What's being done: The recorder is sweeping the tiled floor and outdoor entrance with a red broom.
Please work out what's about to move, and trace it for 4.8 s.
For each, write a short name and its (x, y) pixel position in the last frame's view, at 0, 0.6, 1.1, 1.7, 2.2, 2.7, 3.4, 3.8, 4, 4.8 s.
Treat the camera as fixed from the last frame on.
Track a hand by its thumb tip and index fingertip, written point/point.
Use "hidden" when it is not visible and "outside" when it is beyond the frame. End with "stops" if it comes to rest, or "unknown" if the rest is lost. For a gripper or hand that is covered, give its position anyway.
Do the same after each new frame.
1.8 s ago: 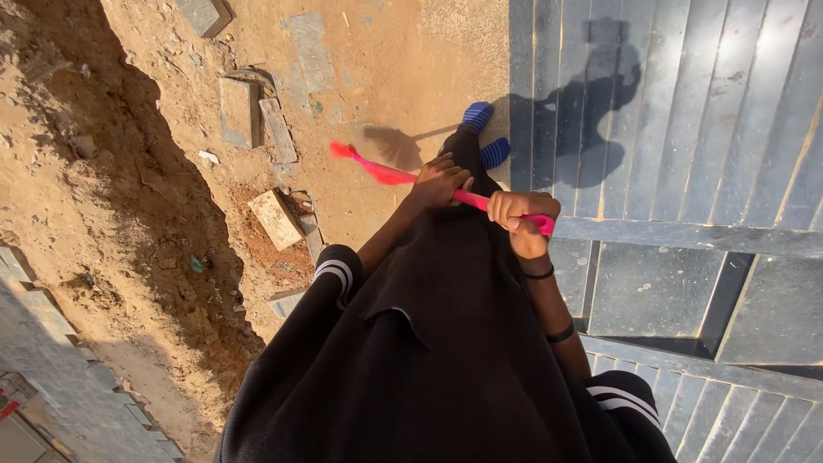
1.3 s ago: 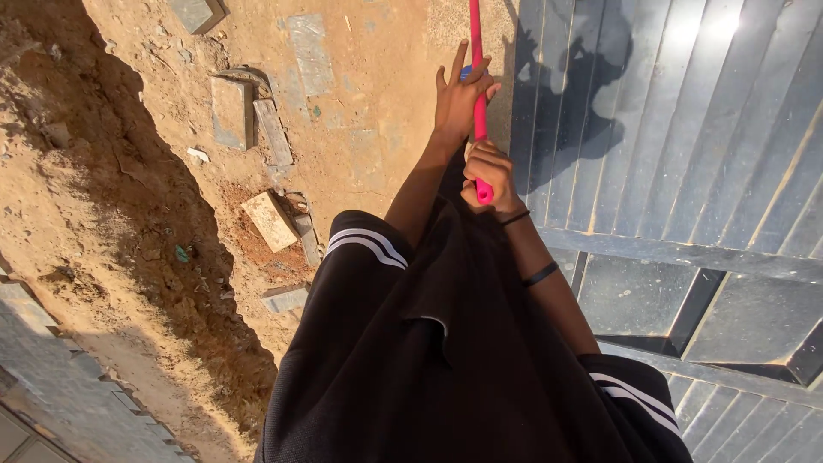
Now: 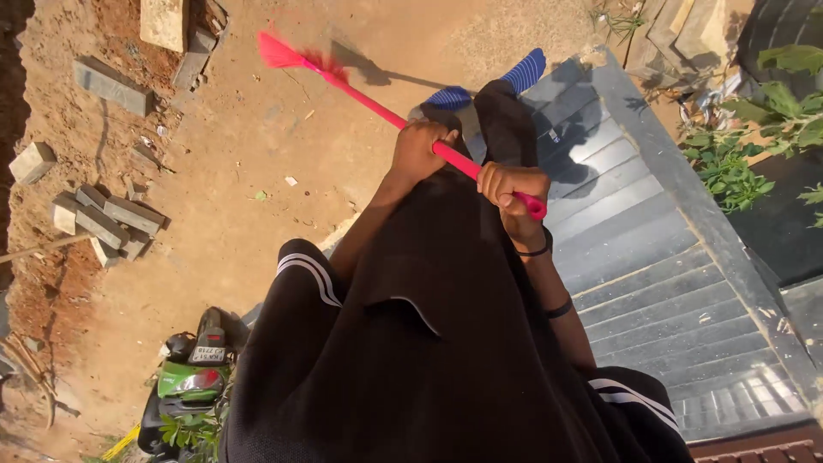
red broom: (383, 112) (414, 88) (381, 143) (351, 26) (329, 244) (261, 208) (241, 228) (174, 238) (215, 288) (189, 319)
left hand: (456, 149)/(442, 157) (459, 91)/(456, 91) (465, 93)/(445, 92) outside (346, 176)/(350, 180) (301, 135)/(291, 134) (267, 173)/(268, 176) (191, 184)/(180, 189) (220, 239)/(211, 247) (194, 276)/(186, 280)
right hand: (504, 194)/(511, 206) (446, 183)/(460, 182) (476, 40)/(490, 60) (373, 78)/(402, 73) (284, 181)/(307, 176) (236, 294)/(259, 274) (194, 259)/(210, 252) (76, 270)/(94, 262) (112, 279)/(124, 272) (90, 349)/(99, 343)

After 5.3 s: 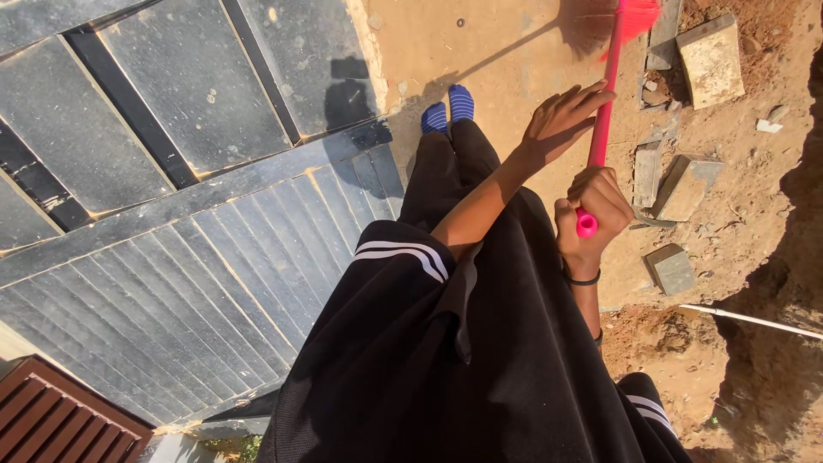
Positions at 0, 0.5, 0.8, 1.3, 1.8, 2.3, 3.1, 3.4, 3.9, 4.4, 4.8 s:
red broom: (610, 77) (442, 40) (543, 4) (457, 68) (635, 56) (515, 62) (522, 28) (644, 35) (382, 125) outside outside
left hand: (589, 120)/(605, 90) (471, 71)/(457, 41) (539, 57)/(543, 28) (499, 95)/(490, 69) (624, 103)/(643, 80) (540, 101)/(538, 76) (556, 71)/(558, 46) (629, 88)/(635, 63) (512, 103)/(495, 78) (59, 35)/(8, 12) outside
right hand: (561, 198)/(575, 204) (579, 94)/(579, 109) (550, 124)/(561, 130) (655, 104)/(645, 128) (653, 195)/(656, 201) (627, 152)/(628, 161) (710, 133)/(697, 146) (687, 177)/(685, 188) (775, 268)/(781, 246) outside outside

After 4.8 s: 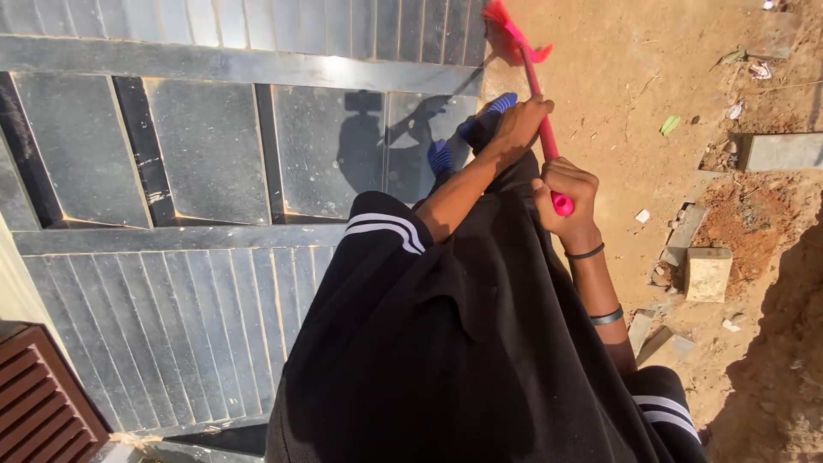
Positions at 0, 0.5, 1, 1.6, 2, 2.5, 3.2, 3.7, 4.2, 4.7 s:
red broom: (534, 85) outside outside outside outside outside outside outside outside outside
left hand: (536, 120)/(544, 112) (645, 72)/(650, 56) (639, 72)/(655, 68) unknown
right hand: (537, 179)/(554, 192) outside (768, 20)/(757, 50) outside outside outside outside outside outside outside

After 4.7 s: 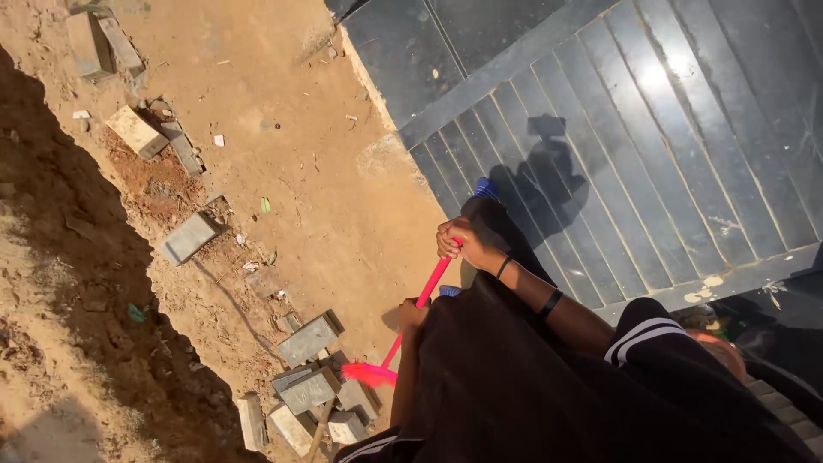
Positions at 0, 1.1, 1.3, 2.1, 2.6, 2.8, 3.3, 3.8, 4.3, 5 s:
red broom: (424, 296) outside outside outside outside outside hidden hidden hidden hidden
left hand: (428, 296)/(423, 299) outside outside outside outside outside unknown
right hand: (445, 231)/(459, 238) outside outside outside unknown

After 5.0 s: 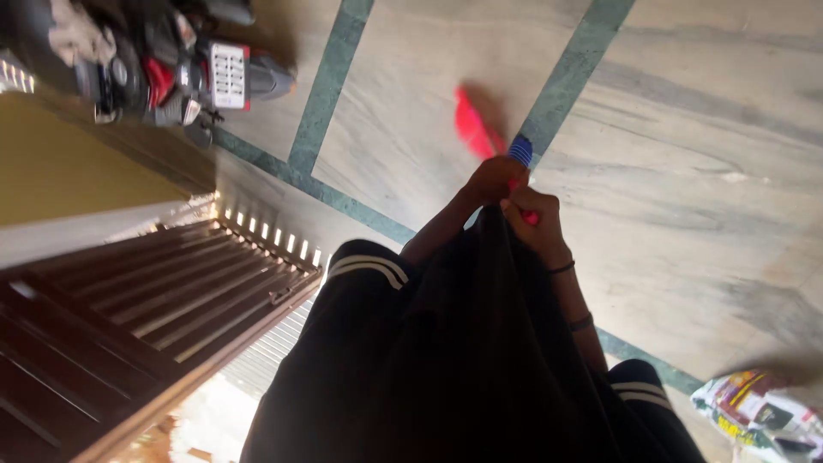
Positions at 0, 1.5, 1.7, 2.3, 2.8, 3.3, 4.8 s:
red broom: (494, 149) outside outside outside outside outside hidden
left hand: (525, 183)/(514, 185) outside outside outside outside outside outside
right hand: (503, 202)/(508, 208) outside outside outside outside outside unknown

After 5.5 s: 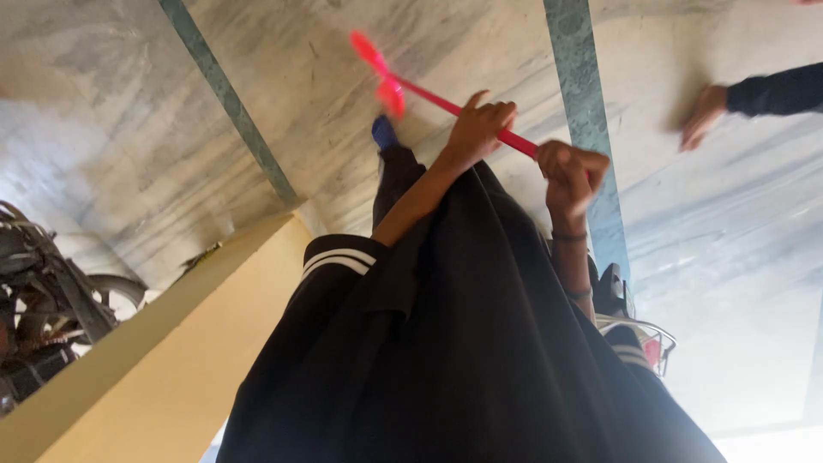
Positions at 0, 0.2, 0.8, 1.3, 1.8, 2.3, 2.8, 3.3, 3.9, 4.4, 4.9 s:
red broom: (447, 105) (469, 82) (369, 139) (376, 88) (295, 135) (304, 103) (225, 134) (285, 194) (242, 157) (224, 174) (244, 164)
left hand: (509, 119)/(507, 115) (519, 121)/(508, 119) (442, 150)/(441, 136) (417, 111)/(410, 111) (382, 140)/(377, 136) (374, 109)/(370, 117) (308, 134)/(304, 152) (348, 169)/(345, 167) (294, 154)/(292, 171) (311, 168)/(301, 180) (312, 126)/(308, 127)
right hand: (566, 148)/(565, 173) (511, 174)/(517, 201) (492, 135)/(493, 166) (375, 161)/(387, 171) (364, 142)/(381, 161) (325, 134)/(337, 143) (237, 208)/(255, 202) (286, 159)/(303, 168) (251, 227)/(266, 218) (203, 239)/(226, 229) (218, 122)/(242, 131)

